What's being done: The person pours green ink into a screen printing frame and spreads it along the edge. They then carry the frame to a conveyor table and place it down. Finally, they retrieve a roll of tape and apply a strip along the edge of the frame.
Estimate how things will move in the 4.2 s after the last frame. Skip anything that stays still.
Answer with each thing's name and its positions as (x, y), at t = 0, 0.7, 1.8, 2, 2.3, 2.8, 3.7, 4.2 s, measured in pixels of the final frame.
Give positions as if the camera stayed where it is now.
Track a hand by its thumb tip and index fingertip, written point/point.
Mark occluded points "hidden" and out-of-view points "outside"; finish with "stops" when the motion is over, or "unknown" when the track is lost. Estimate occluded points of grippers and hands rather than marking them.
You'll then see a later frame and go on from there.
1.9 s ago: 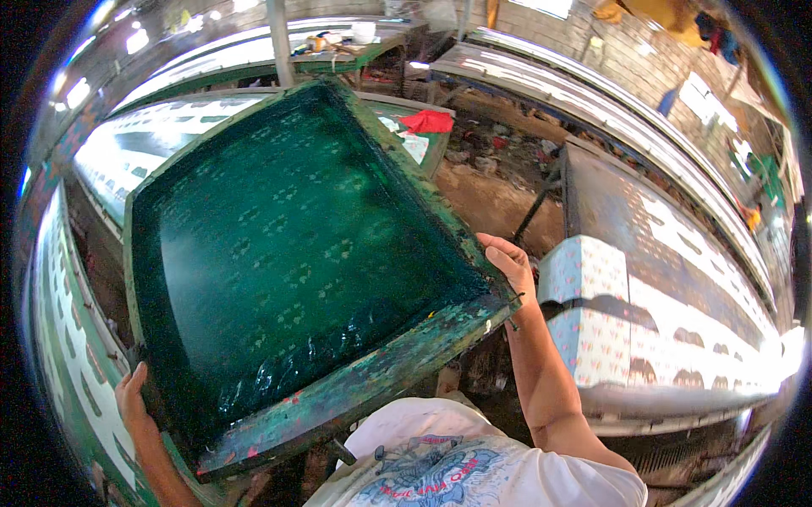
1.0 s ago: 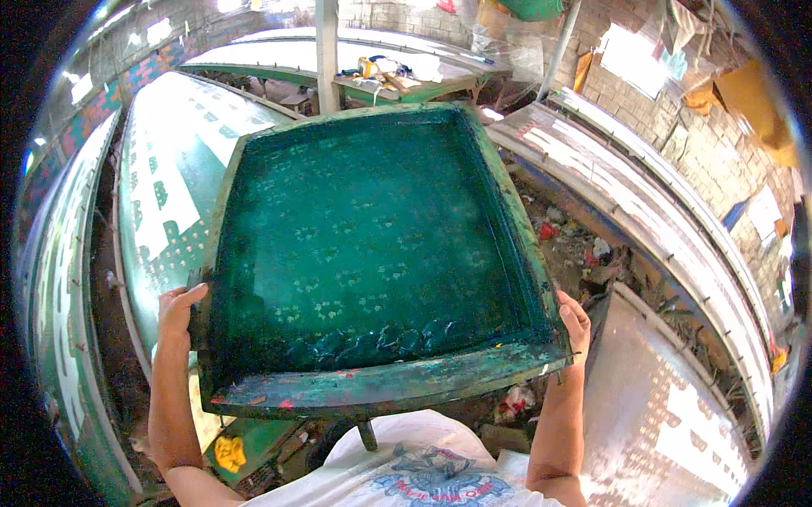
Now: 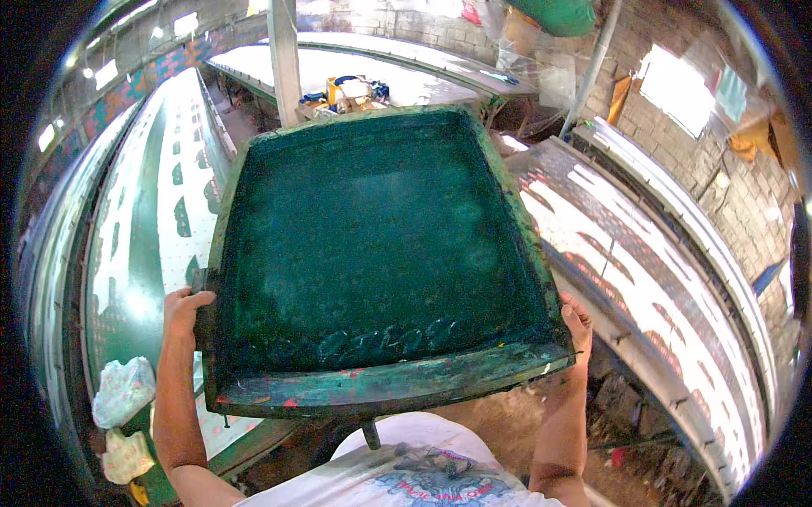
green screen printing frame: (378, 250) (408, 161) (400, 81) (404, 77) (423, 85) (466, 89) (481, 76) (475, 69)
left hand: (210, 297)/(211, 296) (275, 211)/(270, 212) (327, 82)/(325, 83) (340, 75)/(339, 75) (368, 75)/(367, 76) (419, 72)/(417, 72) (440, 65)/(437, 67) (438, 66)/(435, 67)
right hand: (563, 306)/(558, 295) (549, 192)/(538, 188) (514, 130)/(507, 130) (515, 129)/(511, 128) (525, 145)/(529, 140) (556, 146)/(562, 143) (562, 111)/(560, 110) (541, 91)/(540, 86)

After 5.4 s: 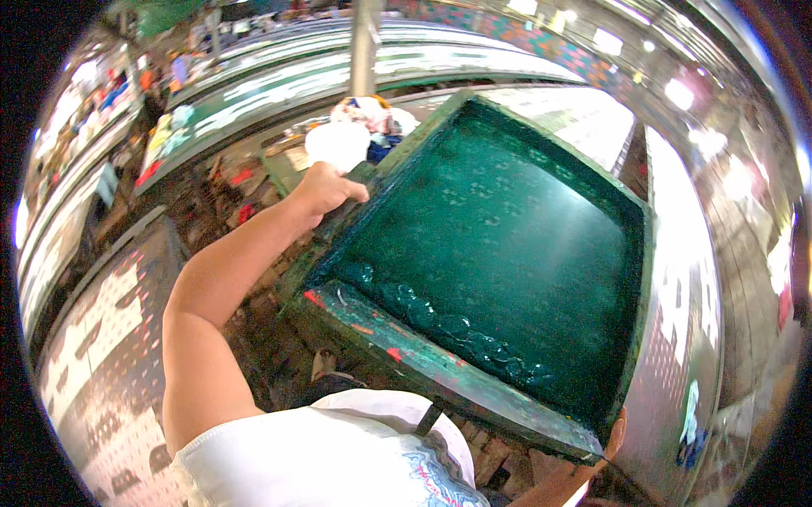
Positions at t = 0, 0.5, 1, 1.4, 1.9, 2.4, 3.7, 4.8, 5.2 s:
green screen printing frame: (488, 260) (330, 161) (204, 162) (173, 165) (174, 151) (181, 131) (221, 128) (229, 131) (230, 135)
left hand: (361, 195)/(361, 185) (219, 168)/(219, 168) (113, 236)/(114, 237) (94, 247)/(96, 252) (101, 223)/(102, 227) (122, 176)/(122, 177) (180, 147)/(179, 148) (186, 149)/(181, 157) (184, 151)/(183, 160)
right hand: (595, 435)/(624, 417) (536, 262)/(553, 229) (340, 114)/(338, 113) (262, 106)/(258, 107) (244, 105)/(241, 106) (242, 94)/(240, 97) (281, 107)/(278, 113) (283, 112)/(287, 117) (281, 118)/(289, 120)

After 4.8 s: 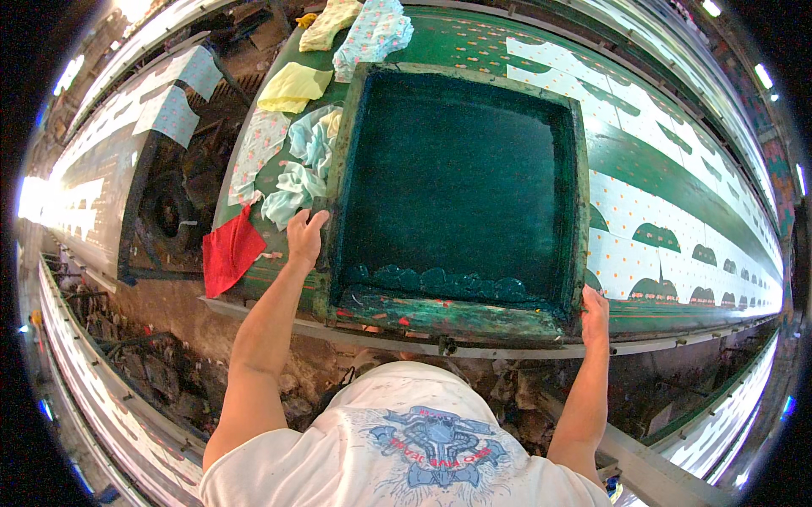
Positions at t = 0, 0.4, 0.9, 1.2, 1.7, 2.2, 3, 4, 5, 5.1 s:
left hand: (324, 212)/(309, 227) (321, 207)/(314, 227) (315, 208)/(313, 217) (292, 233)/(293, 229) (224, 278)/(227, 291) (188, 269)/(192, 259) (148, 226)/(151, 221) (224, 29)/(227, 22) outside outside
right hand: (586, 288)/(581, 284) (571, 292)/(579, 284) (584, 280)/(593, 266) (537, 293)/(541, 280) (312, 317)/(300, 309) (251, 273)/(247, 269) (187, 232)/(188, 228) (249, 14)/(249, 13) outside outside

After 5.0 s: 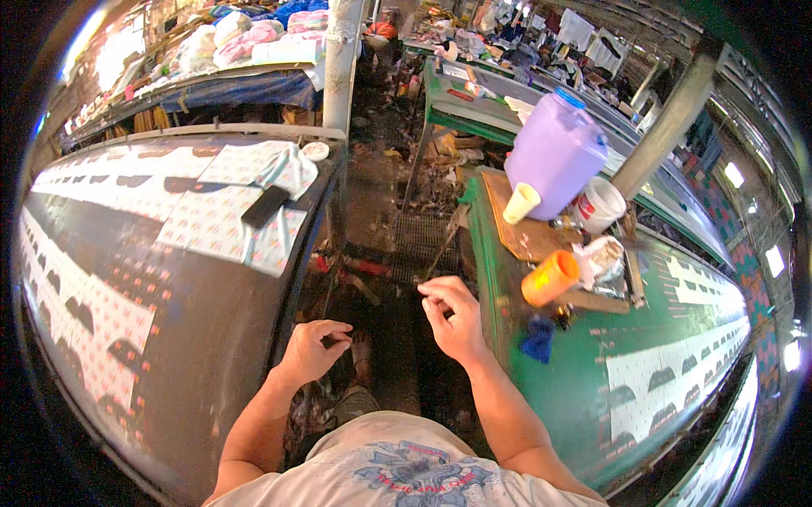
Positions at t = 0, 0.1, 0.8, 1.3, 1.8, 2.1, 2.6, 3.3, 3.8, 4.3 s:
left hand: (349, 342)/(350, 327) (360, 289)/(361, 275) (402, 77)/(401, 73) (363, 46)/(363, 44) (373, 45)/(373, 47) (397, 40)/(397, 38) (415, 41)/(418, 40) (432, 35)/(435, 35) (451, 43)/(453, 44) (459, 47)/(461, 48)
right hand: (427, 301)/(423, 291) (420, 243)/(416, 232) (462, 89)/(464, 86) (440, 56)/(439, 53) (427, 65)/(427, 64) (442, 56)/(442, 55) (449, 44)/(449, 42) (456, 46)/(457, 46) (482, 59)/(485, 59) (503, 67)/(506, 66)

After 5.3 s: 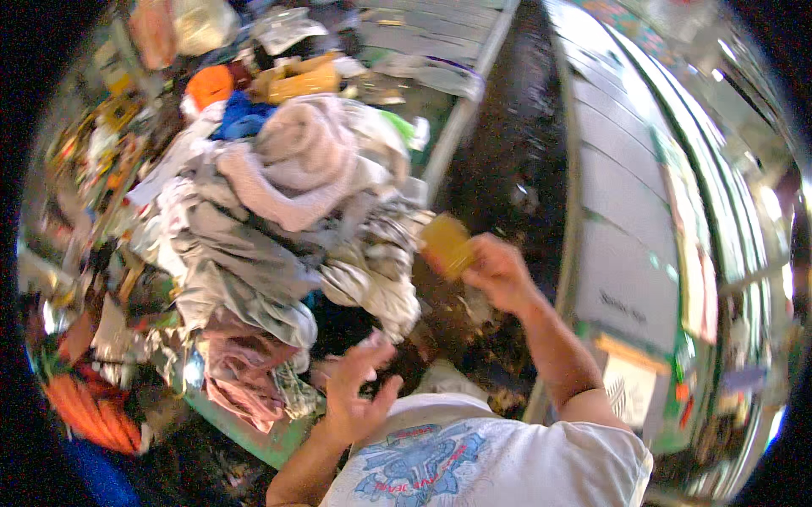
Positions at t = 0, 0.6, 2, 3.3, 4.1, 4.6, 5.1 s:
roll of brown packing tape: (447, 246) (522, 478) (684, 496) (728, 427) (733, 439) (739, 432) (744, 427)
left hand: (399, 384)/(390, 352) (522, 465)/(536, 438) (679, 496)/(687, 491) (723, 426)/(727, 418) (730, 440)/(734, 437) (735, 432)/(738, 432) (741, 428)/(743, 427)
right hand: (461, 271)/(457, 251) (519, 477)/(529, 470) (680, 494)/(681, 497) (725, 433)/(730, 427) (730, 443)/(731, 442) (737, 436)/(737, 437) (742, 429)/(743, 431)

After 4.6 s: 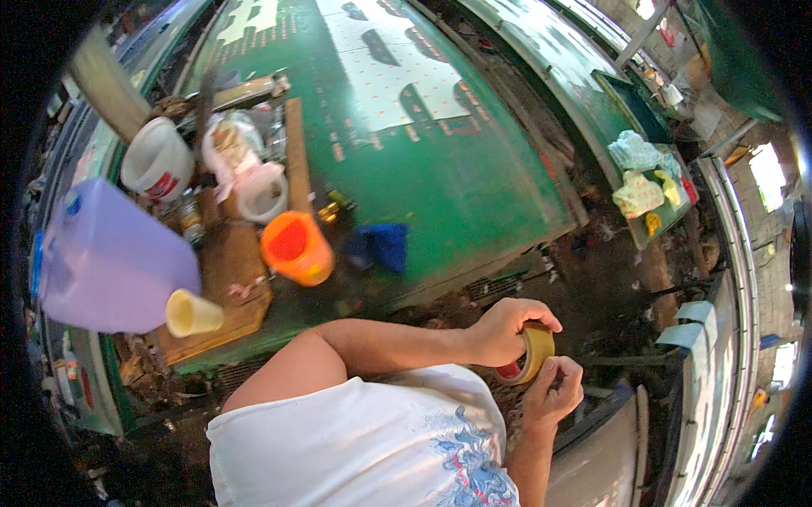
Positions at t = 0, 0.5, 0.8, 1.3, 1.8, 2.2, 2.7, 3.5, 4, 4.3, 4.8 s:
roll of brown packing tape: (525, 354) (617, 274) (665, 262) (706, 262) (720, 246) (724, 236) (728, 209) (719, 181) (720, 186) (714, 181) (702, 158)
left hand: (528, 342)/(554, 334) (621, 271)/(629, 262) (666, 257)/(674, 251) (707, 261)/(711, 257) (719, 245)/(724, 242) (724, 235)/(727, 232) (727, 207)/(728, 203) (721, 181)/(720, 180) (718, 175)/(716, 184) (711, 168)/(711, 179) (695, 146)/(697, 157)
right hand: (552, 359)/(554, 361) (624, 275)/(634, 281) (671, 257)/(676, 256) (711, 262)/(714, 264) (723, 246)/(726, 247) (726, 236)/(729, 238) (729, 215)/(732, 206) (719, 189)/(721, 180) (722, 185)/(722, 181) (715, 177)/(714, 175) (704, 155)/(703, 152)

